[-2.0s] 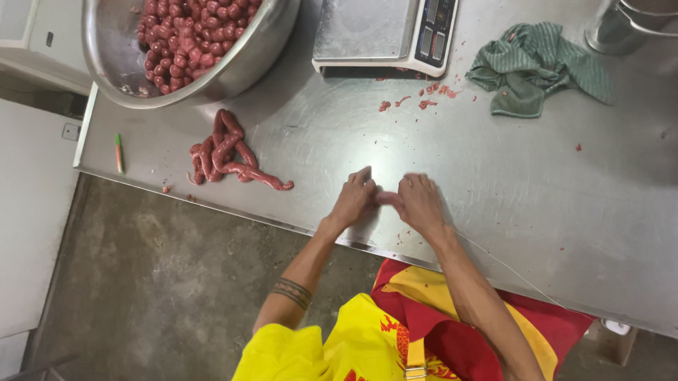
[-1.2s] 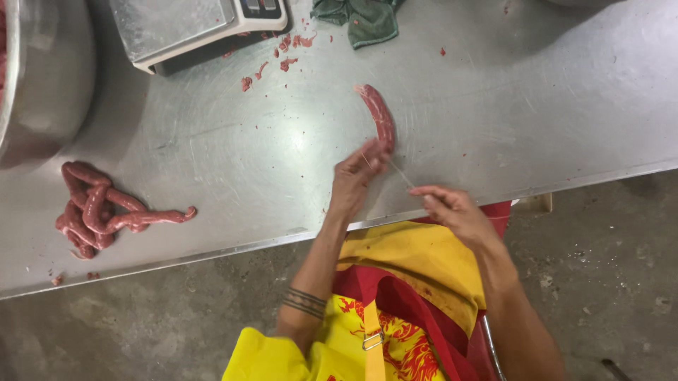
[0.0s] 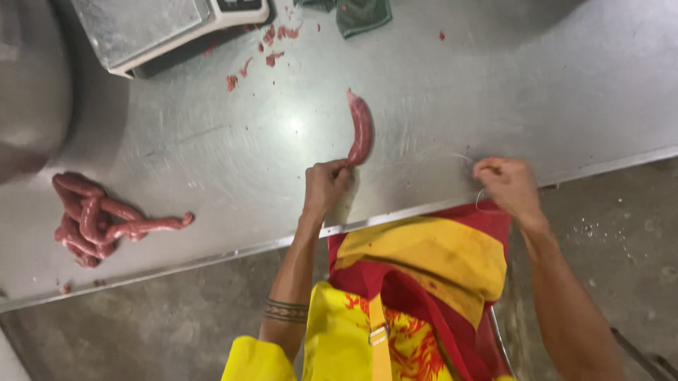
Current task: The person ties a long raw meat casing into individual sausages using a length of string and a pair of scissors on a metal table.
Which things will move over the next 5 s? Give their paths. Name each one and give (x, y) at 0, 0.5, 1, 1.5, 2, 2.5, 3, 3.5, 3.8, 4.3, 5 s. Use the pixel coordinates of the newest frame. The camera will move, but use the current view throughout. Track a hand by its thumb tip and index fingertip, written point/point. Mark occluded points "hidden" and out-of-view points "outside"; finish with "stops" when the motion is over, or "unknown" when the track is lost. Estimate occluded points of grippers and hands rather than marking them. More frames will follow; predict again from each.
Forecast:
short raw sausage: (362, 128) (366, 121) (370, 142) (374, 142) (387, 133) (402, 119) (401, 136) (415, 99) (421, 94) (417, 91) (421, 95)
thin white string: (464, 160) (460, 203) (423, 179) (437, 178) (506, 147) (496, 144) (508, 147) (510, 114) (529, 183) (462, 83) (517, 190)
left hand: (344, 167)/(348, 159) (366, 169)/(354, 157) (364, 169)/(367, 173) (367, 172)/(392, 155) (462, 136)/(459, 92) (415, 103)/(405, 60) (392, 162)/(374, 116) (416, 111)/(415, 92) (439, 105)/(441, 66) (414, 101)/(405, 62) (414, 108)/(436, 97)
right hand: (481, 164)/(473, 168) (378, 204)/(369, 195) (455, 179)/(452, 178) (494, 188)/(482, 186) (546, 178)/(536, 177) (542, 167)/(532, 163) (553, 160)/(550, 129) (506, 139)/(556, 106) (621, 284)/(613, 273) (476, 102)/(489, 63) (594, 301)/(587, 285)

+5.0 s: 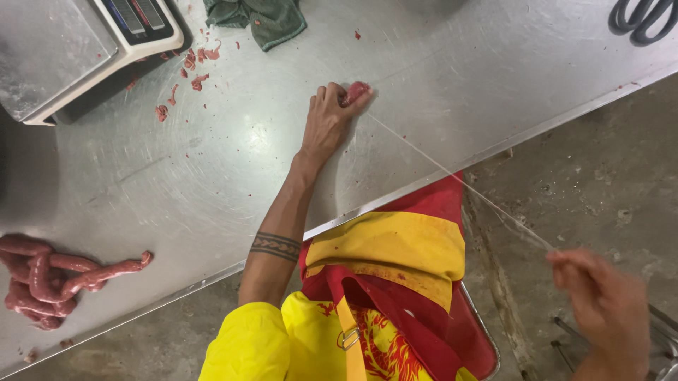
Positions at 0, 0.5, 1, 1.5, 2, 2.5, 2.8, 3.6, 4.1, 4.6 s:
short raw sausage: (355, 93) (348, 98) (341, 102) (346, 101) (348, 98) (353, 105) (349, 107) (366, 111) (354, 117) (365, 119)
thin white string: (458, 178) (439, 185) (424, 101) (444, 178) (446, 167) (427, 127) (423, 181) (456, 190) (434, 142) (411, 177)
left hand: (351, 107)/(370, 93) (346, 115)/(355, 107) (335, 122)/(316, 86) (338, 113)/(333, 94) (346, 126)/(353, 121) (337, 133)/(311, 100) (327, 128)/(321, 118) (349, 141)/(345, 139) (340, 140)/(334, 141) (344, 146)/(342, 147)
right hand: (554, 267)/(546, 253) (529, 270)/(522, 255) (454, 84)/(465, 49) (530, 249)/(519, 234) (558, 262)/(547, 239) (442, 99)/(455, 70) (401, 214)/(397, 182) (566, 259)/(559, 241) (534, 113)/(530, 99) (483, 207)/(470, 187)

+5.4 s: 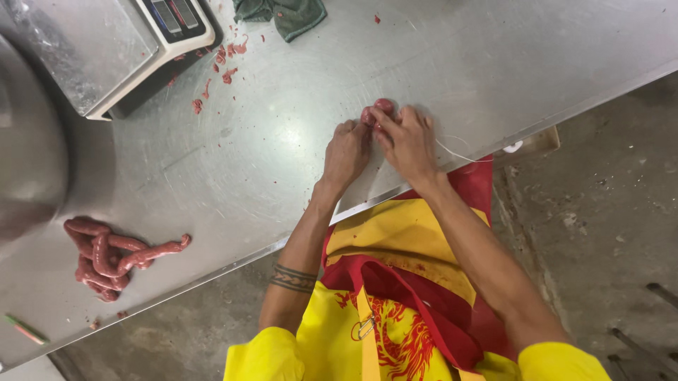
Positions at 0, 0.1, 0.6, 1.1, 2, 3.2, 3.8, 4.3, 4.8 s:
short raw sausage: (379, 109) (377, 106) (379, 93) (380, 110) (371, 125) (354, 145) (355, 158) (347, 134) (345, 102)
thin white string: (458, 151) (458, 151) (458, 151) (458, 151) (478, 138) (446, 158) (456, 156) (408, 172) (461, 185)
left hand: (365, 136)/(366, 130) (362, 136)/(363, 130) (349, 123)/(354, 138) unknown
right hand: (378, 140)/(375, 107) (375, 131)/(369, 104) (385, 117)/(374, 97) (390, 136)/(381, 117) (388, 131)/(390, 122) (368, 145)/(369, 139) (378, 156)/(372, 158) (419, 179)/(412, 170) (492, 219)/(480, 215)

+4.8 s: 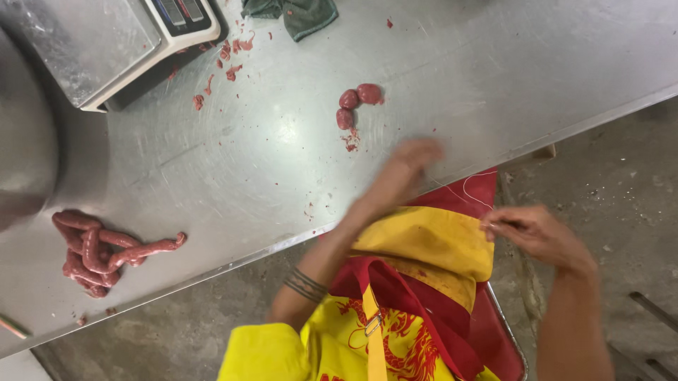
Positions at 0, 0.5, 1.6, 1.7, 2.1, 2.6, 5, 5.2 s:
short raw sausage: (352, 102) (352, 97) (336, 125) (336, 124) (337, 125) (346, 129) (591, 85) (595, 73)
thin white string: (468, 190) (395, 158) (408, 153) (408, 158) (366, 178) (435, 147) (465, 133) (465, 133)
left hand: (414, 177)/(436, 161) (344, 119)/(337, 120) (313, 164)/(300, 147) (322, 177)/(309, 152) (328, 147)/(325, 147) (323, 147)/(332, 150) outside outside
right hand: (495, 224)/(483, 219) (435, 167)/(425, 164) (491, 212)/(461, 201) (455, 215)/(430, 210) (385, 184)/(379, 183) (506, 157)/(498, 152) (587, 97)/(609, 87) (588, 83)/(607, 77)

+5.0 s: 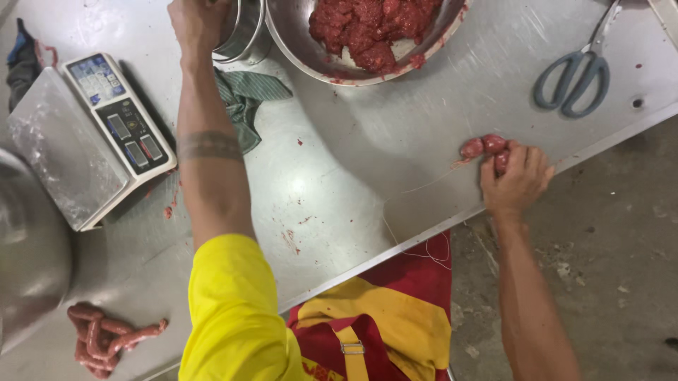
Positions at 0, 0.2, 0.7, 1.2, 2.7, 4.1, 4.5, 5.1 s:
short raw sausage: (492, 148) (493, 138) (487, 129) (490, 117) (482, 122) hidden hidden hidden
green striped cloth: (249, 102) (249, 102) (248, 80) (281, 173) (253, 252) (111, 224) stops
long filled sausage casing: (102, 338) (102, 338) (102, 338) (102, 338) (102, 338) (102, 338) (116, 322) outside
left hand: outside (210, 52)/(226, 61) (254, 82)/(229, 68) (278, 187)/(257, 172) (335, 217)/(319, 198) (211, 179)/(202, 174) (146, 293)/(126, 306) (121, 289)/(118, 286)
right hand: (492, 158)/(509, 148) (487, 147)/(503, 140) (487, 144)/(504, 135) (500, 137)/(511, 128) (488, 137)/(490, 134) unknown

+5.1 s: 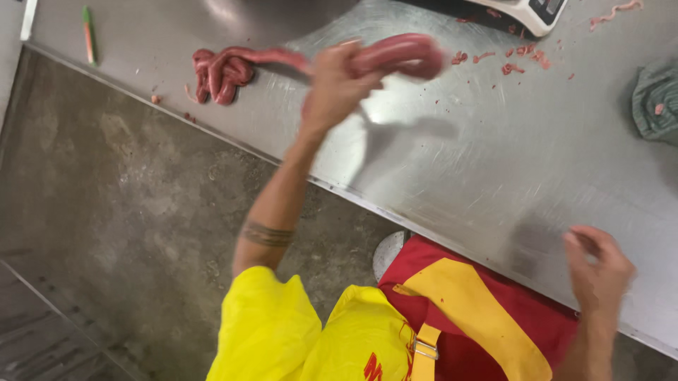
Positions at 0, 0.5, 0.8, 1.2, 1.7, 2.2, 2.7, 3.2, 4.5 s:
long filled sausage casing: (312, 66) (415, 145) (415, 151) (486, 181) (461, 184) (447, 175) (456, 183) (467, 193) (529, 212)
left hand: (380, 76)/(377, 69) (647, 170)/(651, 136) (413, 166)/(401, 151) (300, 136)/(302, 121) (488, 199)/(484, 191) (413, 173)/(401, 173) (451, 187)/(455, 170) (446, 196)/(451, 189) (542, 224)/(554, 208)
right hand: (569, 237)/(572, 234) (572, 192)/(581, 192) (623, 263)/(641, 269) outside outside outside (504, 201)/(513, 175) (556, 181)/(582, 156) (607, 224)/(642, 202)

